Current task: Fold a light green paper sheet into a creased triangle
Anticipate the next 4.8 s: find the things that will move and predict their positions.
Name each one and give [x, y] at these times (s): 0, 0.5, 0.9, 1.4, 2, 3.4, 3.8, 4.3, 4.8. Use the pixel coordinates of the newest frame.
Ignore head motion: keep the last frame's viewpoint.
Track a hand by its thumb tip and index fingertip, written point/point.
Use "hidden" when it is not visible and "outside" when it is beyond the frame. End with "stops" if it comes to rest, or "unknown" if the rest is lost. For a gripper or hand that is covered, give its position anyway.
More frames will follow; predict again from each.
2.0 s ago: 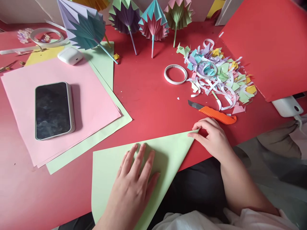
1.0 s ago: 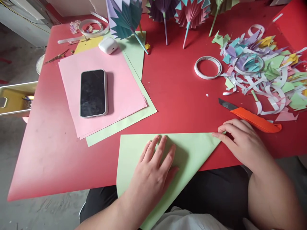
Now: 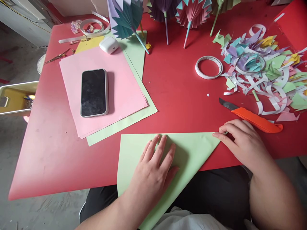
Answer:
right hand: [217, 134]/[223, 136] [223, 129]/[227, 130] [227, 146]/[223, 137] [212, 157]/[207, 144] [211, 158]/[205, 146] [210, 157]/[206, 146] [210, 157]/[206, 146] [211, 157]/[206, 145] [217, 154]/[212, 137]

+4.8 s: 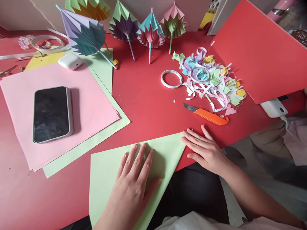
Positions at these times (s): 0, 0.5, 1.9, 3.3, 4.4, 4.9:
right hand: [188, 152]/[181, 138] [185, 156]/[178, 140] [171, 177]/[163, 152] [170, 174]/[163, 151] stops

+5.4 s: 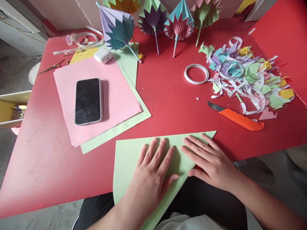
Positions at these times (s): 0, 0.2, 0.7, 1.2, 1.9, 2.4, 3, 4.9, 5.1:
light green paper sheet: [154, 165] [154, 166] [153, 164] [153, 165] [152, 169] [154, 173] [151, 171] [190, 138] [193, 140]
left hand: [176, 176]/[174, 148] [175, 174]/[174, 148] [171, 169]/[174, 148] [171, 169]/[174, 149] [173, 169]/[174, 148] [167, 169]/[165, 147] [102, 108]/[88, 91] [68, 113]/[46, 99] [74, 113]/[53, 100]
right hand: [187, 172]/[181, 149] [187, 172]/[181, 148] [200, 169]/[194, 149] [227, 142]/[227, 129] [196, 168]/[192, 146] [200, 163]/[194, 147] [197, 163]/[193, 147] [171, 109]/[156, 108] [170, 111]/[156, 110]

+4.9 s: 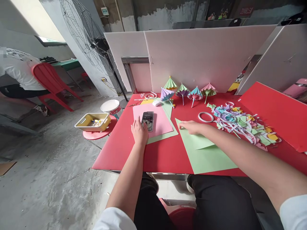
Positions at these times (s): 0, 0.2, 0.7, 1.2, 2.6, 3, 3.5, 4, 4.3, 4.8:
light green paper sheet: [204, 152] [206, 153] [210, 148] [225, 149] [203, 143] stops
left hand: [144, 123]/[139, 116] [145, 124]/[139, 117] [157, 117]/[145, 113] [173, 132]/[167, 122] [201, 181]/[194, 157] [203, 182]/[195, 156] unknown
right hand: [191, 131]/[182, 130] [190, 132]/[182, 131] [180, 136]/[181, 133] [192, 145]/[186, 144] [207, 148]/[211, 132] [207, 149]/[208, 133] [208, 149]/[207, 133] [208, 149]/[207, 133] [208, 149]/[207, 134] [208, 149]/[210, 134]

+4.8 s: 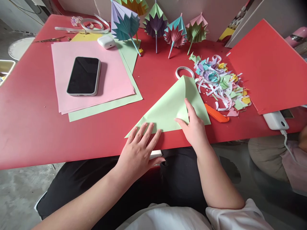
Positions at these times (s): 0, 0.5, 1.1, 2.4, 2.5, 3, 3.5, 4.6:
right hand: [179, 119]/[186, 99] [182, 119]/[185, 101] [181, 119]/[182, 105] [184, 119]/[181, 110] [184, 119]/[181, 110] [184, 119]/[182, 112] [184, 119]/[181, 112] [162, 127]/[155, 129]

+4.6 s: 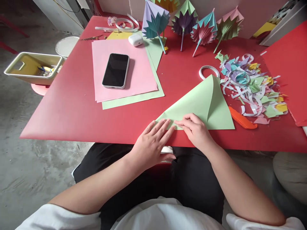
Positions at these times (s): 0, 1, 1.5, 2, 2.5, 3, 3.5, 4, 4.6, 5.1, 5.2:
light green paper sheet: [199, 110] [199, 110] [198, 110] [195, 110] [195, 111] [195, 110] [195, 110] [195, 110] [196, 111] [194, 112] [193, 111]
left hand: [176, 157]/[175, 126] [182, 163]/[176, 126] [183, 160]/[178, 126] [180, 154]/[182, 128] [180, 151]/[183, 128] [181, 152]/[183, 127] [181, 157]/[184, 128] stops
right hand: [182, 124]/[174, 125] [181, 123]/[175, 126] [183, 124]/[176, 124] [205, 123]/[200, 122] [203, 118]/[206, 117] [203, 118]/[204, 118] [206, 121]/[201, 120] [210, 125]/[202, 122] [183, 122]/[169, 114] [194, 108]/[177, 100] [198, 104]/[181, 96]

